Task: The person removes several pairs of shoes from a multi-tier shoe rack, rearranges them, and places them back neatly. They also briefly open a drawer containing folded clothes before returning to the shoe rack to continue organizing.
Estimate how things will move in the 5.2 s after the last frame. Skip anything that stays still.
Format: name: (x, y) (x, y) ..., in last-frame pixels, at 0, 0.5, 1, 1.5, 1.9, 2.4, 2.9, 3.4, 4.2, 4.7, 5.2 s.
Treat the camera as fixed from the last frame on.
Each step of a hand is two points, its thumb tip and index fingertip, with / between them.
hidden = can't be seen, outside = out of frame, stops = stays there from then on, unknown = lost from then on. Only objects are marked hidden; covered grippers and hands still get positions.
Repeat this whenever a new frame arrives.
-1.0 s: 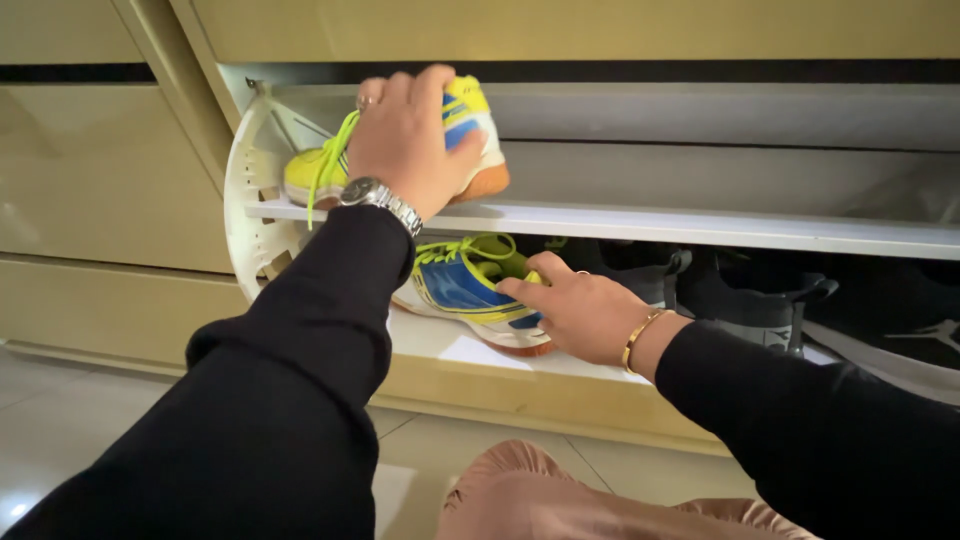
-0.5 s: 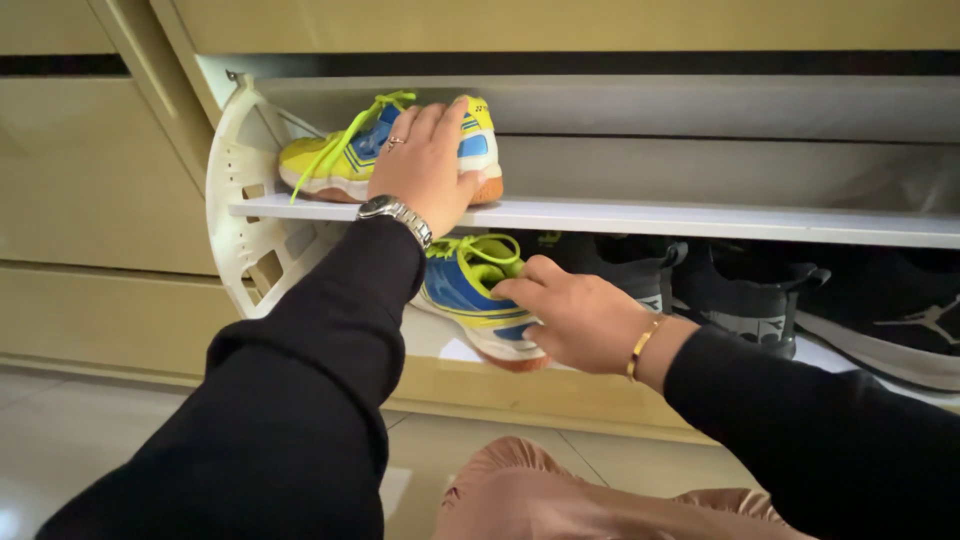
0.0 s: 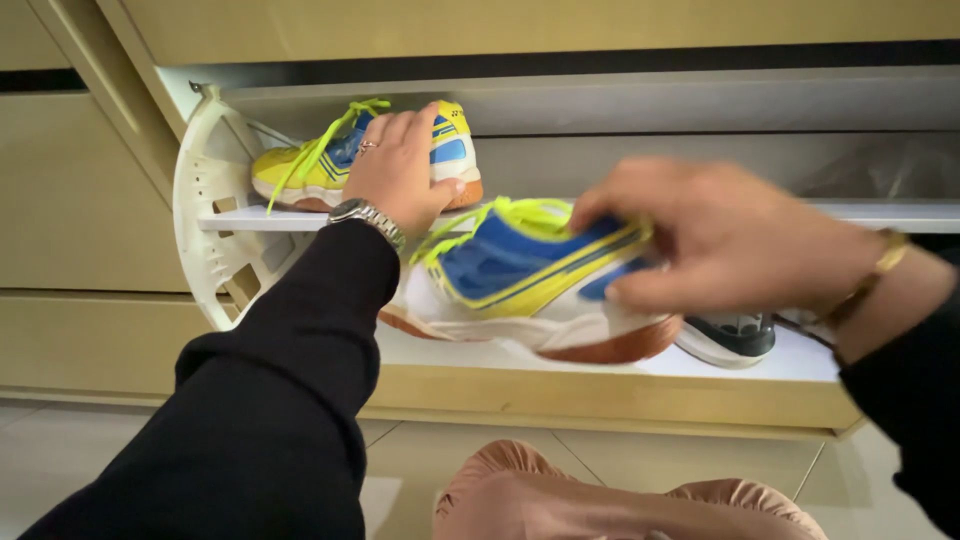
yellow and blue sneaker: (365, 162) (373, 168) (367, 172) (366, 168) (368, 165) (379, 174) (376, 173) (376, 173) (411, 177) stops
yellow and blue sneaker: (528, 282) (617, 235) (722, 144) (572, 164) (543, 162) (531, 171) (530, 172) (525, 170) (547, 175) stops
black Diadora sneaker: (557, 300) (557, 300) (557, 300) (557, 300) (557, 300) (557, 300) (557, 300) (557, 300) (557, 300) (577, 306) (562, 307)
left hand: (455, 186)/(432, 105) (441, 189)/(429, 118) (471, 202)/(424, 121) (465, 203)/(424, 121) (472, 202)/(435, 123) (477, 199)/(447, 131) (461, 197)/(440, 129) (461, 197)/(448, 136) (539, 345)/(546, 287) (587, 351)/(594, 269) (586, 358)/(584, 310)
right hand: (618, 292)/(578, 223) (728, 235)/(724, 172) (820, 126)/(836, 87) (654, 174)/(653, 100) (603, 190)/(624, 120) (585, 202)/(605, 135) (600, 208)/(601, 162) (607, 198)/(606, 144) (666, 201)/(670, 182) (689, 336)/(702, 277) (700, 351)/(778, 261)

